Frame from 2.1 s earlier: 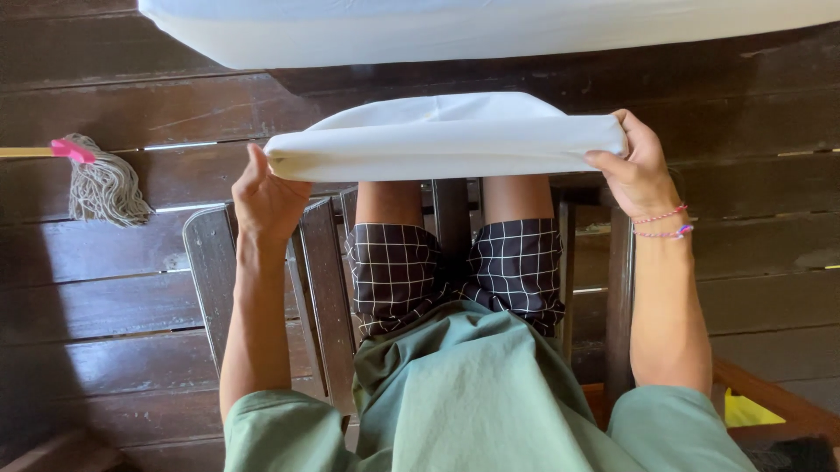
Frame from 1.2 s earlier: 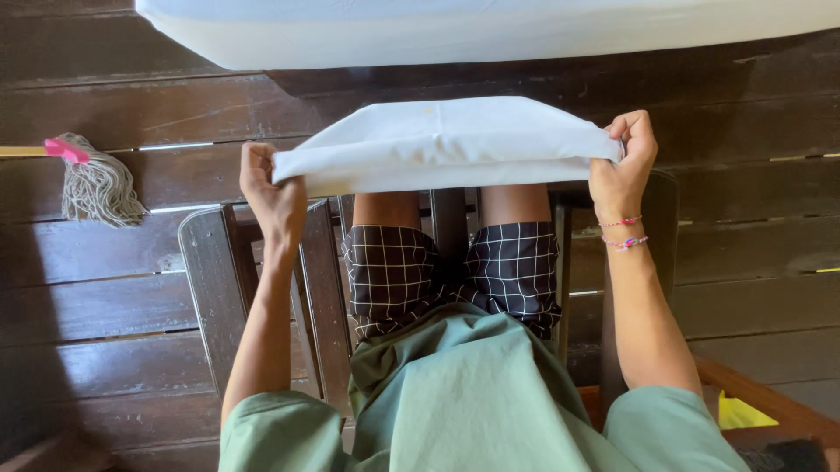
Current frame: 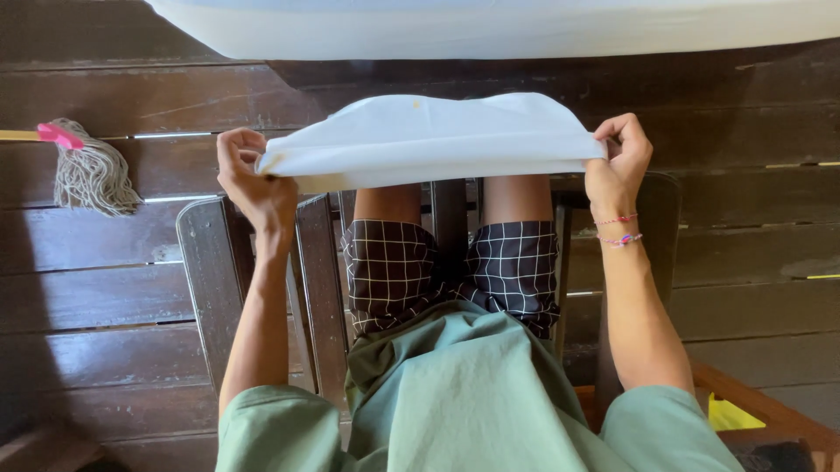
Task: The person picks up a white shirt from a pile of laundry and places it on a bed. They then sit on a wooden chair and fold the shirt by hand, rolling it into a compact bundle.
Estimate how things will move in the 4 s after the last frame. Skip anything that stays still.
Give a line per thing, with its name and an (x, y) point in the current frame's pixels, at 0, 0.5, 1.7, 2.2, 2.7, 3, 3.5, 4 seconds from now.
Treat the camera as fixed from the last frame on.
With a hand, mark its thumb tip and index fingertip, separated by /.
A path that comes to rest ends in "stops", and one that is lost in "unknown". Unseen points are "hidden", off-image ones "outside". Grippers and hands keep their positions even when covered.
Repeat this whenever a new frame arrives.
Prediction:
white shirt: (436, 143) (443, 142) (458, 152) (443, 147) (454, 140) (450, 139) stops
left hand: (277, 165)/(262, 139) (281, 166)/(268, 127) (285, 148)/(325, 155) (254, 132)/(292, 135) (308, 162)/(313, 137) (302, 153)/(298, 137) (282, 180)/(271, 120) (280, 175)/(259, 119)
right hand: (595, 143)/(597, 140) (596, 141)/(607, 132) (628, 120)/(613, 132) (609, 127)/(598, 145) (609, 139)/(608, 119) (586, 148)/(592, 140) (596, 136)/(608, 126) (591, 144)/(613, 128)

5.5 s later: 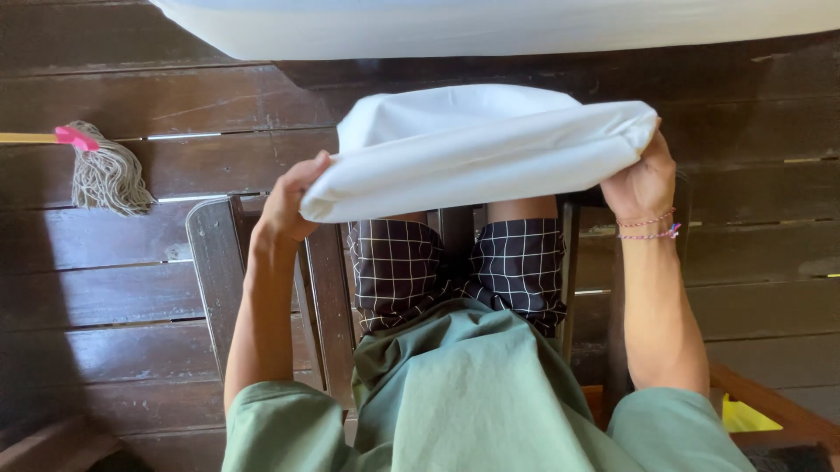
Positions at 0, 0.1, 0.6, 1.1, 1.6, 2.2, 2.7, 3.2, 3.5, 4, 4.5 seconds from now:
white shirt: (472, 152) (479, 152) (456, 142) (456, 137) (456, 136) (447, 138) (446, 154) (435, 177) (436, 175) (445, 133) (454, 137)
left hand: (327, 153)/(357, 166) (344, 172)/(359, 193) (266, 135)/(306, 133) (311, 150)/(314, 131) (297, 165)/(307, 131) (288, 160)/(283, 127) (308, 196)/(308, 186) (296, 243)/(310, 250) (302, 236)/(316, 237) (271, 160)/(230, 133) (323, 161)/(316, 161)
right hand: (650, 120)/(633, 119) (639, 133)/(643, 115) (625, 128)/(607, 119) (593, 143)/(603, 127) (608, 128)/(626, 122) (602, 140)/(613, 135) (593, 164)/(597, 157) (594, 209)/(594, 205) (590, 203)/(594, 197) (607, 139)/(623, 136) (571, 148)/(587, 143)

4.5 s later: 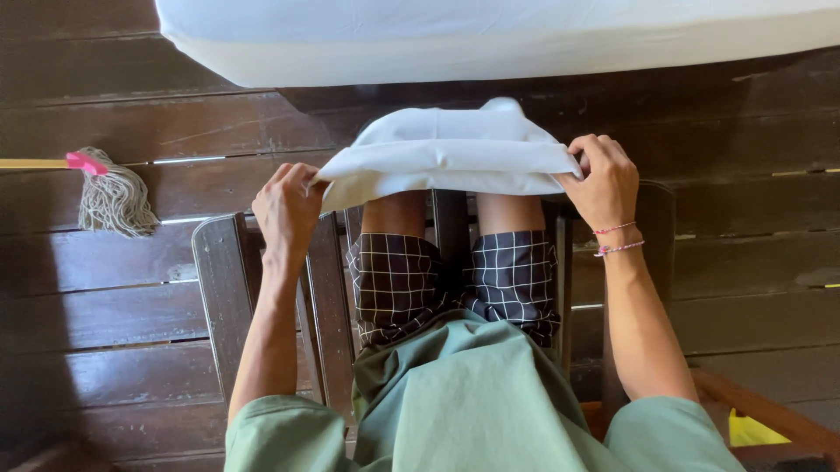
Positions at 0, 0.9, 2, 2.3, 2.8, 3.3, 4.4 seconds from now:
left hand: (323, 178)/(316, 178) (313, 164)/(322, 160) (281, 167)/(314, 152) (333, 183)/(327, 157) (291, 173)/(289, 150) (289, 203)/(297, 170) (321, 175)/(316, 166)
right hand: (558, 161)/(572, 157) (568, 150)/(569, 146) (602, 160)/(592, 154) (576, 162)/(589, 149) (599, 149)/(607, 137) (566, 172)/(570, 156) (584, 152)/(582, 150)

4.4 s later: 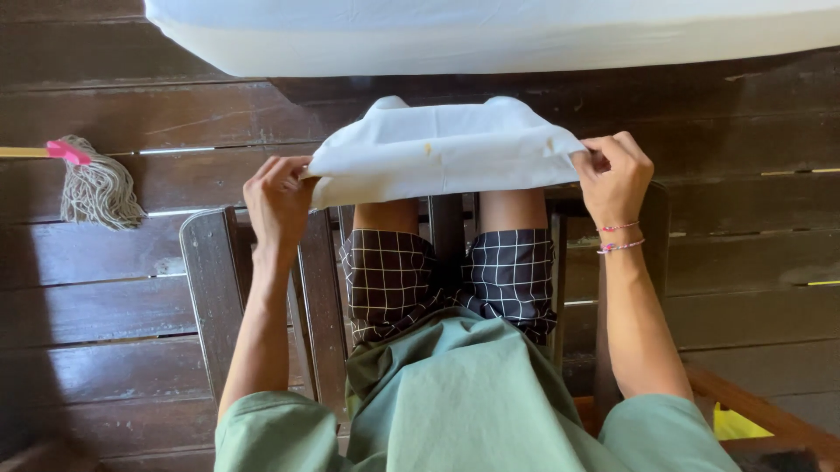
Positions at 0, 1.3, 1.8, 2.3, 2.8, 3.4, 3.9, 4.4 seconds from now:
white shirt: (444, 152) (450, 175) (450, 169) (450, 160) (457, 147) (450, 153) (446, 166) (441, 166)
left hand: (316, 169)/(312, 160) (280, 152)/(329, 174) (272, 156)/(313, 170) (326, 180)/(319, 160) (292, 160)/(265, 143) (287, 194)/(248, 116) (369, 200)/(342, 136) (420, 203)/(392, 156)
right hand: (584, 150)/(583, 148) (623, 144)/(603, 160) (616, 134)/(610, 164) (582, 173)/(590, 150) (629, 141)/(632, 127) (605, 156)/(602, 147) (553, 170)/(549, 141) (492, 201)/(489, 159)

